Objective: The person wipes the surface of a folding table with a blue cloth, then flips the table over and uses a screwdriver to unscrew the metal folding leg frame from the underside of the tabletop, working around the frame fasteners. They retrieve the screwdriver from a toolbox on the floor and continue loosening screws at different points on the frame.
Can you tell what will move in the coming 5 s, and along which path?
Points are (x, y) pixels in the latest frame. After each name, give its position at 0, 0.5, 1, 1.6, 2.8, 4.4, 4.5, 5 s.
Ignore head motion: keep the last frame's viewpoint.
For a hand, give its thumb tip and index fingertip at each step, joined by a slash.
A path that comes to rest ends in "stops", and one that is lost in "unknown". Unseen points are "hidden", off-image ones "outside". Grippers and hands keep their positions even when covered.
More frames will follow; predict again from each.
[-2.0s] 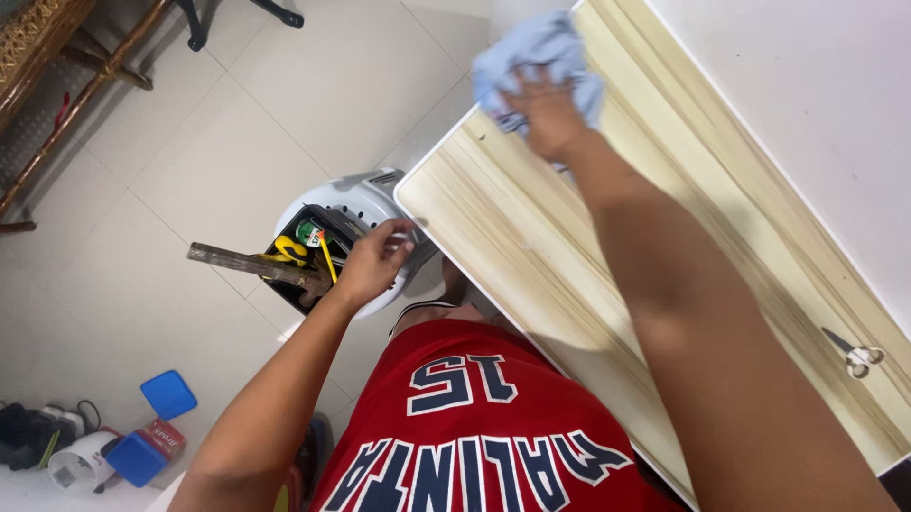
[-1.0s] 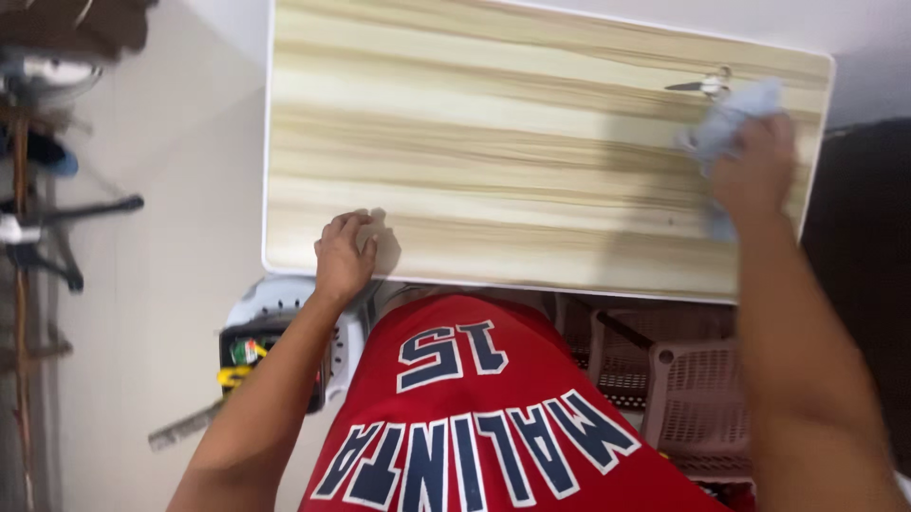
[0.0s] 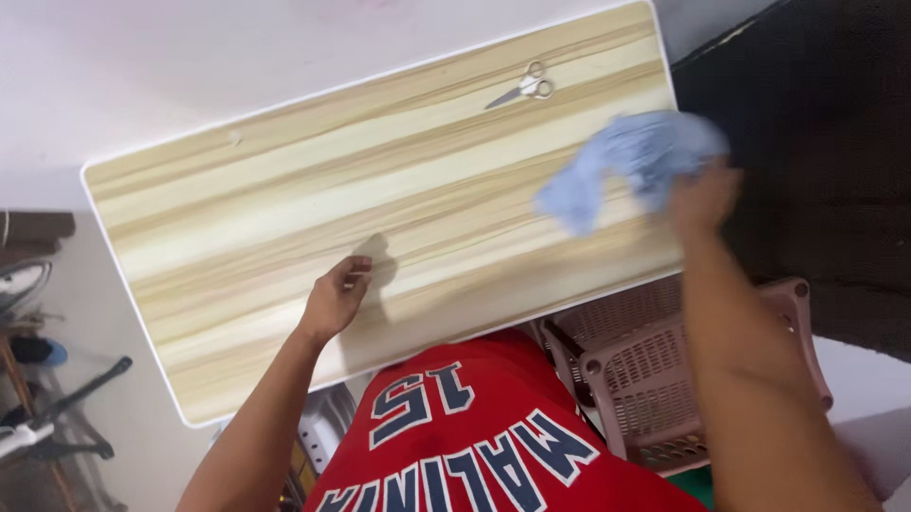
light blue cloth: (638, 159) (560, 216) (495, 199) (530, 174) (521, 229) hidden hidden (484, 171)
small scissors: (524, 87) (524, 87) (474, 103) (448, 141) (448, 141) hidden hidden hidden
black folding lap table with metal legs: hidden hidden hidden hidden (626, 140) (626, 137) (518, 156) (308, 226)
left hand: (364, 278)/(366, 260) (447, 205)/(453, 171) (438, 167)/(450, 125) (502, 187)/(504, 138) (524, 220)/(529, 180) (363, 227)/(379, 225) (301, 251)/(306, 250) (177, 319)/(177, 335)
right hand: (680, 174)/(697, 158) (546, 271)/(557, 231) (484, 231)/(460, 201) (543, 203)/(567, 156) (647, 194)/(655, 185) (796, 243)/(821, 232) (741, 239)/(762, 225) (496, 202)/(501, 205)

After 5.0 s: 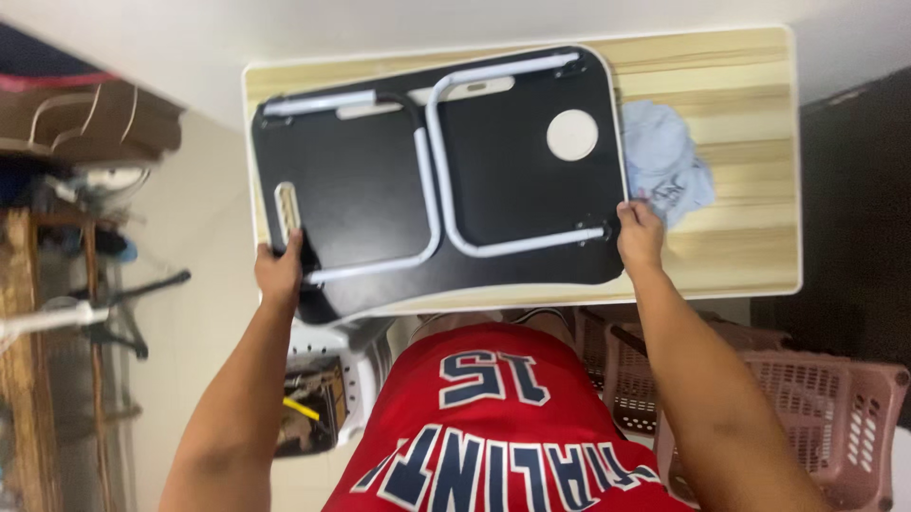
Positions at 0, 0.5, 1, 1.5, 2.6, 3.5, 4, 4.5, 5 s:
black folding lap table with metal legs: (438, 178) (436, 176) (426, 177) (459, 259) stops
yellow and black screwdriver: hidden hidden (218, 432) (218, 432) (218, 432) (209, 503) (166, 478) (388, 356) (656, 321)
left hand: (299, 227)/(288, 244) (293, 224)/(275, 234) (267, 240)/(257, 240) (319, 355)/(321, 351) (279, 450)/(259, 449) (234, 472)/(221, 467) (187, 457)/(178, 449) (375, 375)/(374, 363) (483, 334)/(481, 319)
right hand: (623, 204)/(623, 209) (607, 196)/(616, 201) (603, 194)/(619, 187) (416, 259)/(413, 242) (346, 429)/(347, 414) (343, 427)/(344, 414) (323, 420)/(321, 404) (384, 364)/(388, 327) (636, 335)/(671, 300)

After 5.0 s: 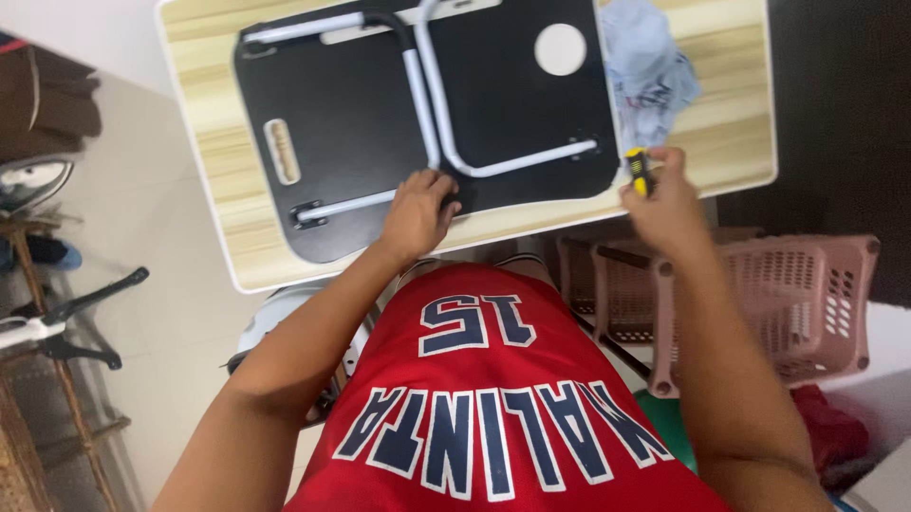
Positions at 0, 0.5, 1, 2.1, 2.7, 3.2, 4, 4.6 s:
yellow and black screwdriver: (638, 168) (645, 165) (602, 142) (624, 145) (602, 146) (590, 145) stops
left hand: (455, 208)/(451, 193) (485, 180)/(480, 174) (481, 184)/(475, 171) (476, 210)/(480, 172) (478, 210)/(480, 170) (478, 206)/(477, 170) (474, 207)/(476, 169) (478, 197)/(476, 170)
right hand: (617, 189)/(652, 147) (650, 175)/(664, 165) (600, 142)/(615, 139) (626, 144)/(636, 134) (597, 151)/(606, 143) (591, 149)/(608, 157) (586, 155)/(596, 130) (595, 146)/(621, 151)

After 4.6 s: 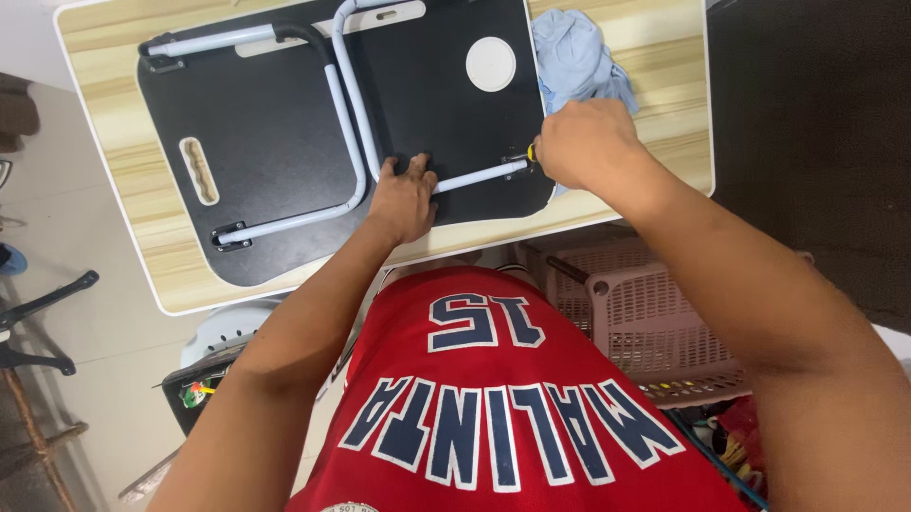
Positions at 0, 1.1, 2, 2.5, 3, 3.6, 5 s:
yellow and black screwdriver: (532, 152) (564, 136) (557, 145) (553, 150) (559, 150) (563, 152) (560, 133)
right hand: (539, 147)/(568, 149) (571, 140)/(594, 133) (569, 144)/(582, 148) (577, 146)/(580, 150) (558, 140)/(593, 146) (558, 132)/(595, 143) (548, 142)/(586, 145)

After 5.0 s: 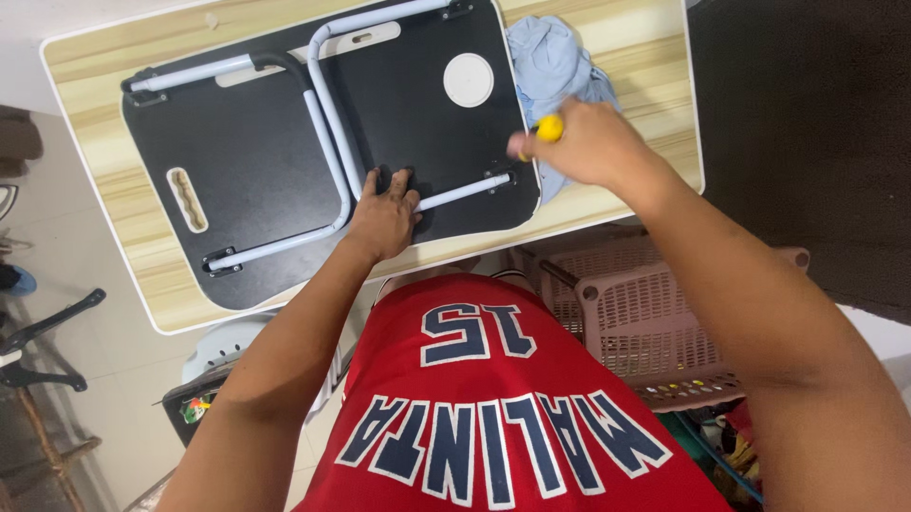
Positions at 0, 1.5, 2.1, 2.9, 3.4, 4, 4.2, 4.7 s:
yellow and black screwdriver: (535, 142) (537, 158) (536, 167) (539, 158) (540, 159) (539, 161) (538, 163) (547, 155)
right hand: (523, 151)/(563, 153) (537, 172)/(551, 153) (531, 182)/(527, 148) (542, 163)/(557, 145) (554, 156)/(543, 142) (544, 163)/(550, 106) (549, 158)/(555, 128) (563, 150)/(547, 109)

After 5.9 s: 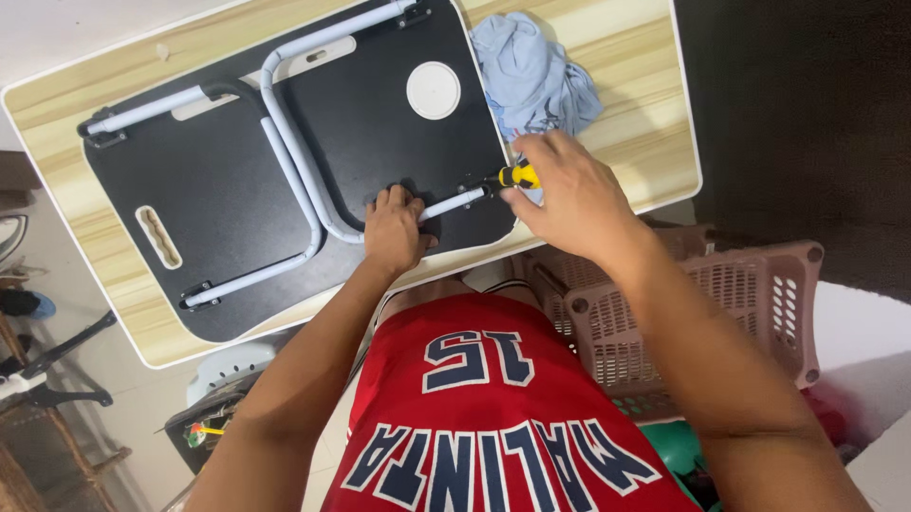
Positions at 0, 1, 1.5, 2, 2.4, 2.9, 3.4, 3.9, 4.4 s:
yellow and black screwdriver: (511, 176) (518, 180) (527, 171) (523, 191) (517, 196) (512, 200) (510, 200) (517, 196) (520, 185)
right hand: (509, 192)/(519, 139) (539, 203)/(526, 183) (537, 185)/(540, 165) (533, 197)/(534, 179) (517, 200)/(533, 186) (510, 204)/(541, 200) (504, 181)/(509, 180) (517, 202)/(552, 194) (508, 175)/(556, 169)

